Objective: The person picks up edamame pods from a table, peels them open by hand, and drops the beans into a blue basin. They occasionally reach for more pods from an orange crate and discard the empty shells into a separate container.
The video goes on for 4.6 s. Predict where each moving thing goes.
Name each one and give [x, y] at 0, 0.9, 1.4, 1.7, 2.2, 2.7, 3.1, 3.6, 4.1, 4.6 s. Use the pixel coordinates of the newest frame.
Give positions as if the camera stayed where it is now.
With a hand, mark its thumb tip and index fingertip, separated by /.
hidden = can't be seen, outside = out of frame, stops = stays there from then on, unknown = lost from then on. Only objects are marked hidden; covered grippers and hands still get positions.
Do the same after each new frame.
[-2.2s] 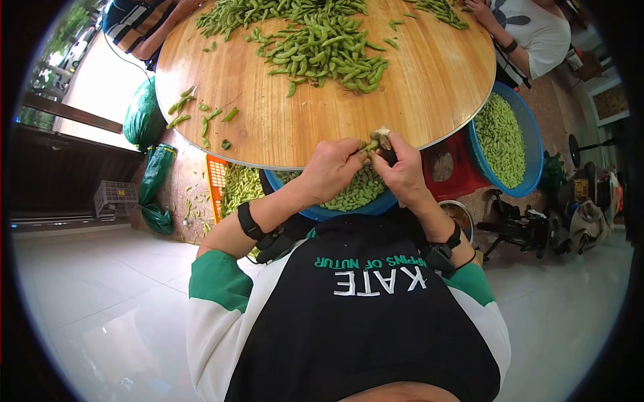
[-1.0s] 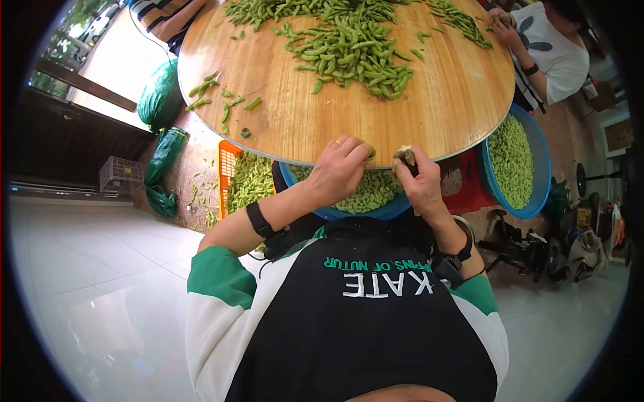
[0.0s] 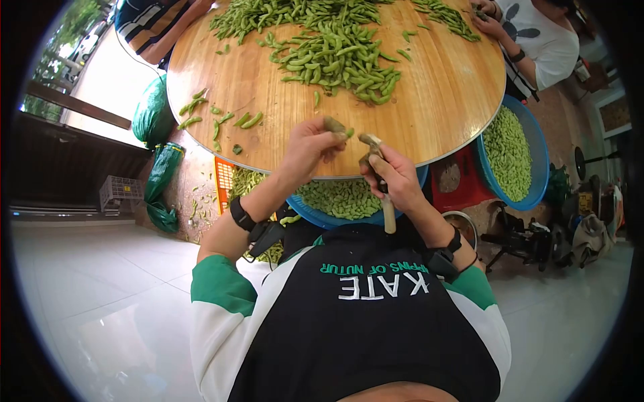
small knife with cream handle: [385, 196] [390, 185] [392, 180] [386, 183] [387, 193] [390, 194] [396, 197] [398, 175] [391, 187] [400, 180]
short green edamame pod: [347, 134] [363, 157] [309, 138] [256, 141] stops
green edamame pod: [316, 99] [316, 99] [316, 99] [316, 99] [369, 134] [382, 143] [384, 155] [377, 163] [256, 115] [256, 115]
left hand: [341, 133]/[340, 136] [358, 150]/[361, 154] [311, 146]/[311, 144] [308, 101]/[305, 96] [357, 136]/[358, 133] [366, 148]/[366, 146] [367, 147]/[370, 148] [364, 159]/[365, 162] [333, 98]/[334, 91] [286, 75]/[283, 72]
right hand: [374, 157]/[361, 151] [371, 172]/[366, 150] [375, 182]/[375, 171] [368, 187]/[365, 169] [376, 155]/[367, 140] [379, 159]/[369, 144] [382, 167]/[371, 147] [380, 172]/[380, 158] [371, 191]/[374, 178] [382, 175]/[377, 165]

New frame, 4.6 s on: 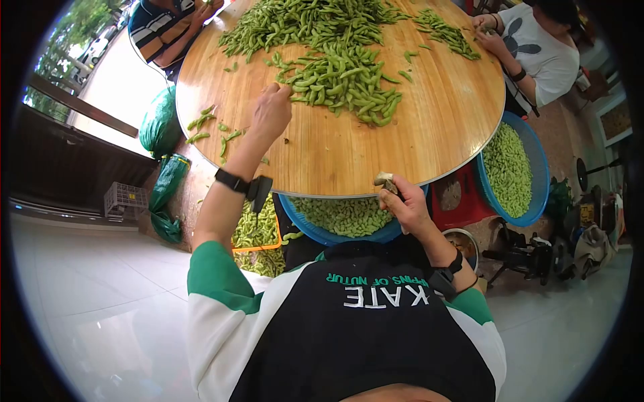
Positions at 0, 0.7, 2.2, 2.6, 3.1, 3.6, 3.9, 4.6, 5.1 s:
small knife with cream handle: [399, 200] [385, 209] [389, 213] [393, 217] [391, 221] [400, 221] [393, 224] hidden hidden
green edamame pod: [289, 93] [356, 154] [368, 172] [380, 171] [374, 174] [374, 176] [375, 178] [369, 188] [314, 165]
left hand: [292, 97]/[288, 93] [349, 157]/[349, 150] [363, 167]/[368, 167] [371, 171]/[370, 162] [367, 177]/[369, 170] [368, 182]/[370, 181] [369, 182]/[370, 181] [366, 183]/[368, 185] [284, 140]/[283, 135]
right hand: [381, 195]/[377, 186] [376, 168]/[364, 157] [376, 185]/[366, 167] [383, 182]/[374, 165] [378, 190]/[368, 182] [391, 189]/[380, 173] [386, 190]/[372, 175] [377, 200]/[372, 180] [408, 166]/[414, 155]

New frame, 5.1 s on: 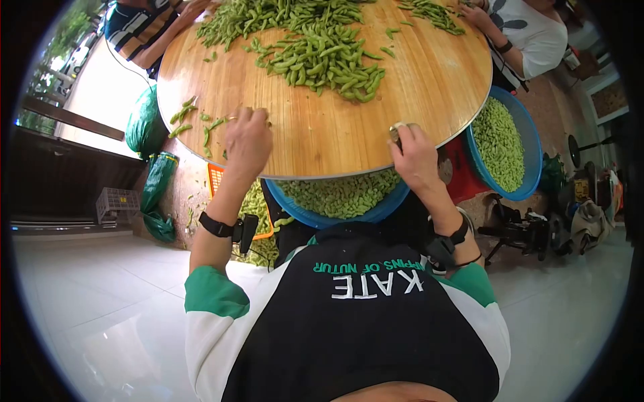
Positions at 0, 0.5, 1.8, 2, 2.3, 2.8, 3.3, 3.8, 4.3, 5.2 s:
small knife with cream handle: hidden [367, 183] [382, 189] [388, 195] [389, 197] [384, 191] [378, 159] [372, 171] [384, 175] [388, 193]
green edamame pod: [297, 145] [245, 129] stops
green edamame pod: hidden hidden [361, 136] [363, 145] [362, 140] [362, 139] [361, 157] [357, 163] [354, 167] [292, 101]
plump green edamame pod: hidden hidden [342, 115] [342, 115] [342, 115] [342, 115] [342, 115] [342, 115] [342, 115] [364, 140]
left hand: [265, 122]/[263, 117] [352, 88]/[349, 82] [349, 136]/[355, 136] [348, 139]/[356, 142] [356, 151]/[351, 141] [354, 144]/[354, 155] [353, 164]/[347, 166] [347, 167]/[351, 164] [344, 181]/[349, 172] [356, 143]/[358, 149]
right hand: [395, 140]/[400, 128] [358, 186]/[357, 174] [374, 147]/[360, 134] [380, 151]/[362, 145] [380, 147]/[365, 142] [372, 151]/[362, 145] [365, 159]/[368, 144] [365, 169]/[368, 157] [371, 174]/[373, 166] [378, 155]/[364, 139]

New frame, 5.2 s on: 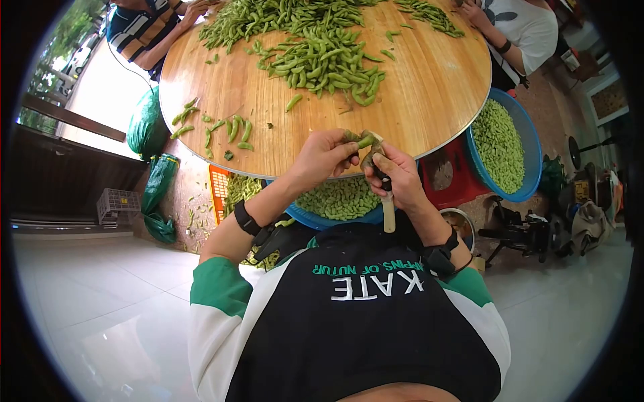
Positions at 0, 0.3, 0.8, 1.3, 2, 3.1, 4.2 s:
small knife with cream handle: [387, 194] [391, 198] [390, 200] [385, 202] [387, 156] [384, 169] [386, 176]
plump green edamame pod: [364, 142] [371, 141] [369, 146] [362, 144] [364, 148] [362, 169] [294, 107]
left hand: [356, 145]/[358, 150] [361, 149]/[359, 156] [358, 151]/[362, 155] [357, 153]/[356, 142] [360, 157]/[360, 155] [348, 163]/[353, 159] [331, 116]/[333, 109]
right hand: [378, 156]/[364, 141] [385, 157]/[368, 138] [382, 158]/[370, 147] [379, 151]/[368, 147] [370, 151]/[371, 140] [373, 169]/[379, 161] [367, 180]/[368, 171]

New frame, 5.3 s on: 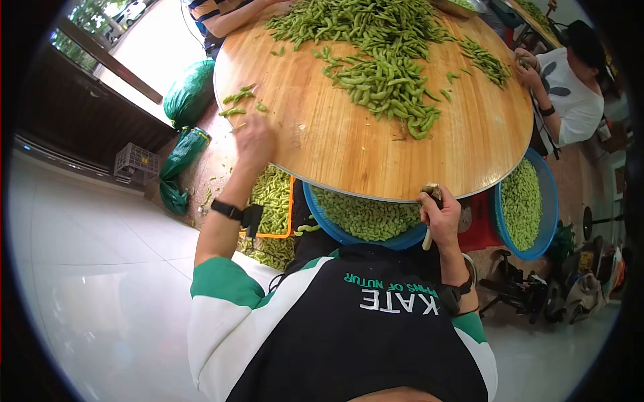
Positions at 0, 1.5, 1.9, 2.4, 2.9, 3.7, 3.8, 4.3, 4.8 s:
small knife with cream handle: [433, 219] [436, 215] [435, 216] [434, 217] [428, 219] [401, 222] [403, 221] [409, 227] [426, 216]
small green edamame pod: hidden hidden [367, 131] [357, 135] [354, 132] [392, 166] [392, 165] [367, 167] hidden
thin brown twig: hidden hidden [352, 131] [259, 126] hidden hidden hidden hidden hidden
left hand: [263, 131]/[259, 124] [407, 126]/[397, 120] [346, 136]/[340, 127] [241, 136]/[239, 128] [352, 133]/[345, 127] [392, 170]/[393, 160] [391, 172]/[393, 160] [375, 179]/[370, 167] [377, 126]/[374, 120]
right hand: [424, 195]/[423, 194] [430, 189]/[427, 192] [429, 190]/[426, 192] [429, 191]/[426, 193] [432, 187]/[425, 180] [403, 183]/[392, 177] [407, 182]/[398, 174] [407, 190]/[398, 180] [432, 176]/[424, 172]

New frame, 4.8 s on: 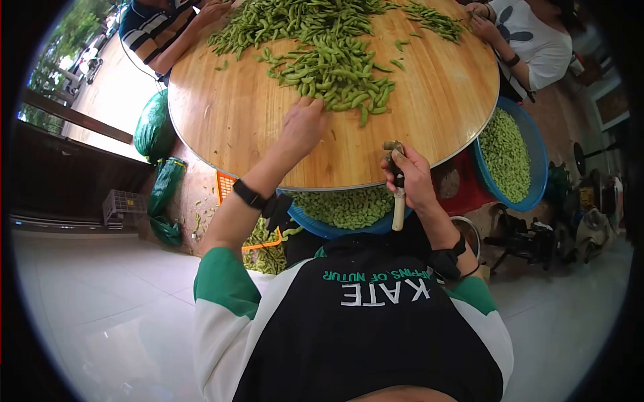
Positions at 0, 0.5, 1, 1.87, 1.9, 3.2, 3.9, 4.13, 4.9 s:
small knife with cream handle: [399, 194] [386, 199] [385, 203] [389, 208] [389, 208] [393, 210] [394, 209] [384, 188] [372, 207]
green edamame pod: [324, 107] [355, 140] [359, 151] [370, 157] [371, 157] [370, 168] [370, 171] [365, 170] [255, 157]
left hand: [328, 114]/[324, 109] [347, 147]/[350, 144] [351, 157]/[353, 155] [358, 157]/[364, 155] [359, 158]/[364, 156] [365, 172]/[366, 169] [362, 169]/[362, 170] [364, 172]/[364, 175] [353, 129]/[347, 123]
right hand: [396, 151]/[387, 149] [375, 159]/[361, 146] [373, 164]/[359, 150] [385, 170]/[370, 158] [387, 169]/[370, 158] [381, 180]/[372, 160] [382, 187]/[368, 174] [372, 188]/[369, 168] [368, 211]/[364, 199]

